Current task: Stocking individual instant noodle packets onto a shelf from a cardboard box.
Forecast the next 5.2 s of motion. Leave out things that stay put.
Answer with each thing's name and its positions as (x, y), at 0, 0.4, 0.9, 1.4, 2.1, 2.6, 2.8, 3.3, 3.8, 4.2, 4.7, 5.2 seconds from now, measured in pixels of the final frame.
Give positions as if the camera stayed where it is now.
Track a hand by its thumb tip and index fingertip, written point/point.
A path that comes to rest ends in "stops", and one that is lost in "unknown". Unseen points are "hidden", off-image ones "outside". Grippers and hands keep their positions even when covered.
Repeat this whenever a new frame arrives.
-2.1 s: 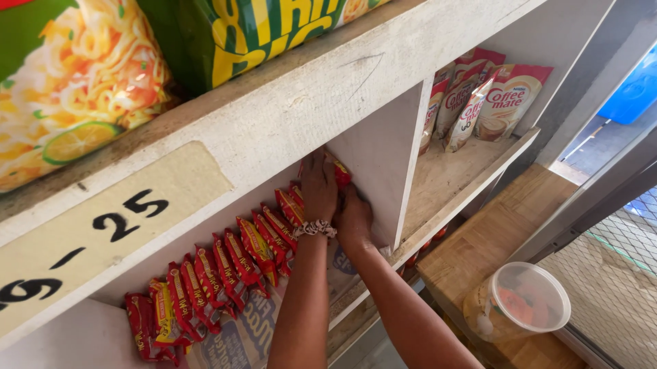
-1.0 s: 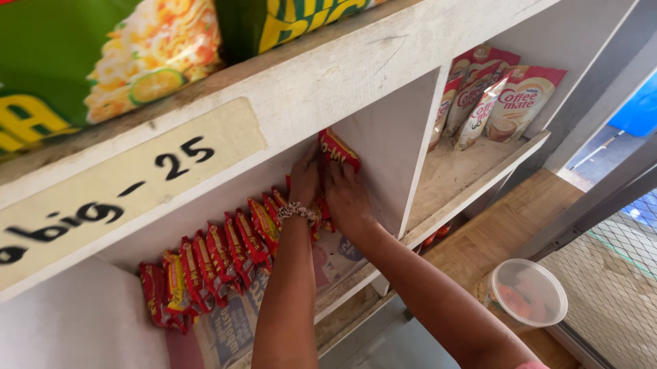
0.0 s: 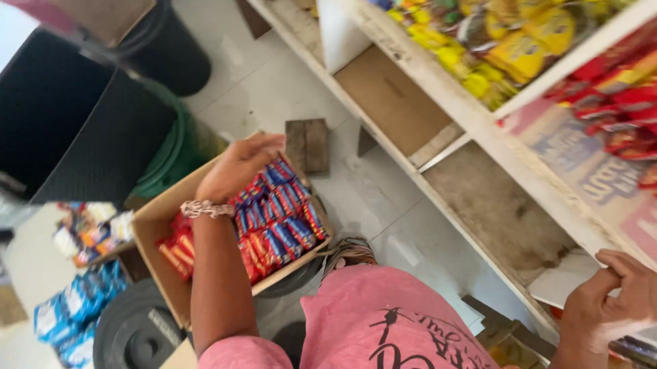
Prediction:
red Ho-Mi noodle packet: hidden hidden hidden (250, 184) (481, 203) (468, 226) (465, 227) (457, 221) (466, 220) (492, 206) (519, 214) (497, 255)
left hand: (272, 154)/(280, 141) (207, 224)/(203, 232) (254, 226)/(249, 226) (208, 187)/(211, 184) (454, 204)/(459, 188) (466, 208)/(471, 192) (448, 199)/(464, 194) (424, 191)/(439, 193) (447, 180)/(472, 197) (468, 196)/(475, 185) (516, 221)/(522, 211) (484, 247)/(494, 236)
right hand: (618, 280)/(600, 264) (552, 268)/(537, 260) (523, 252)/(509, 248) (447, 211)/(440, 200) (523, 206)/(517, 205) (496, 222)/(487, 214) (504, 221)/(484, 217) (502, 215)/(486, 210) (476, 259)/(478, 241) (543, 234)/(523, 217) (561, 251)/(561, 247) (538, 231)/(535, 224)

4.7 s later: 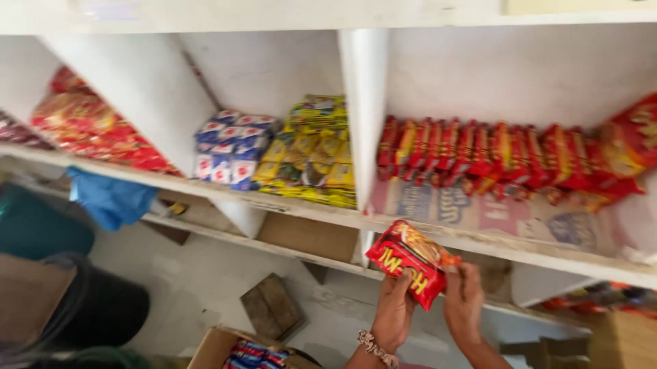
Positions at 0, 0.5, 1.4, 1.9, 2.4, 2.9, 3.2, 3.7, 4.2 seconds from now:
red Ho-Mi noodle packet: (411, 262) (422, 304) (502, 279) (549, 254) (619, 152) (594, 164) (605, 157) (614, 154) (625, 145)
left hand: (408, 271)/(411, 258) (407, 304)/(410, 288) (456, 254)/(454, 255) (499, 226)/(504, 224) (569, 129)/(569, 122) (551, 139)/(539, 140) (562, 134)/(550, 133) (587, 151)/(576, 141) (600, 141)/(579, 126)
right hand: (455, 270)/(454, 267) (427, 268)/(425, 263) (546, 308)/(537, 303) (569, 291)/(568, 299) (607, 186)/(610, 189) (587, 185)/(592, 182) (584, 185)/(590, 182) (586, 193)/(601, 186) (542, 289)/(549, 276)

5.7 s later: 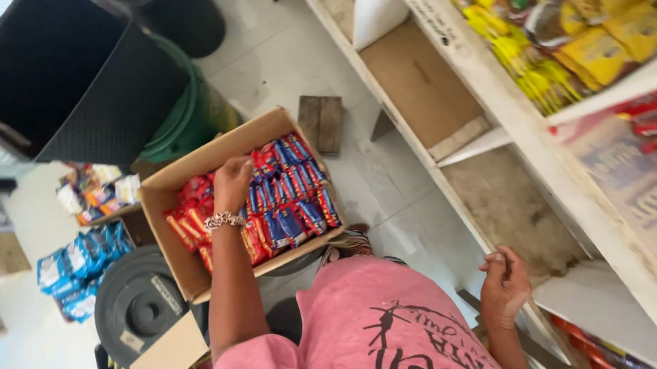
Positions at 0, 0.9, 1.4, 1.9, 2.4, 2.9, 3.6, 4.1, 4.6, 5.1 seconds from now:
red Ho-Mi noodle packet: hidden hidden (308, 156) (471, 240) (550, 308) (538, 290) (529, 284) (520, 311) (529, 281) (543, 290)
left hand: (249, 163)/(250, 163) (254, 223)/(243, 224) (265, 152)/(266, 153) (447, 200)/(465, 198) (547, 279)/(561, 275) (550, 260)/(560, 258) (536, 235)/(533, 238) (485, 275)/(543, 261) (505, 283)/(525, 264) (533, 253)/(535, 263)
right hand: (499, 256)/(500, 248) (434, 249)/(433, 236) (405, 204)/(404, 183) (527, 259)/(534, 246) (598, 346)/(598, 333) (565, 316)/(573, 313) (570, 314)/(576, 320) (582, 322)/(587, 324) (588, 330)/(586, 330) (605, 324)/(574, 317)

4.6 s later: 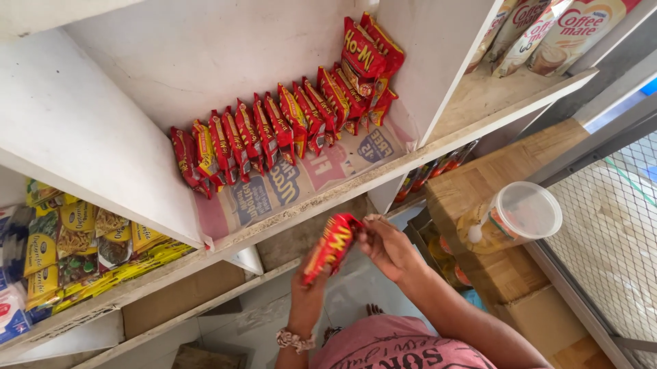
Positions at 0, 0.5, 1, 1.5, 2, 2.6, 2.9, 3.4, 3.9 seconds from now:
red Ho-Mi noodle packet: (331, 249) (336, 245) (345, 240) (355, 205) (358, 79) (352, 74) (350, 68) (350, 63) (347, 64)
left hand: (330, 268)/(320, 244) (306, 247)/(317, 242) (306, 239)/(311, 242) (313, 188)/(314, 184) (334, 48)/(334, 41) (329, 43)/(327, 56) (343, 68)/(331, 53) (349, 65)/(333, 54) (335, 59)/(324, 58)
right hand: (370, 221)/(369, 222) (362, 215)/(359, 228) (381, 222)/(384, 227) (392, 209)/(380, 204) (376, 113)/(373, 116) (360, 106)/(360, 107) (358, 107)/(360, 105) (363, 120)/(370, 98) (418, 231)/(416, 215)

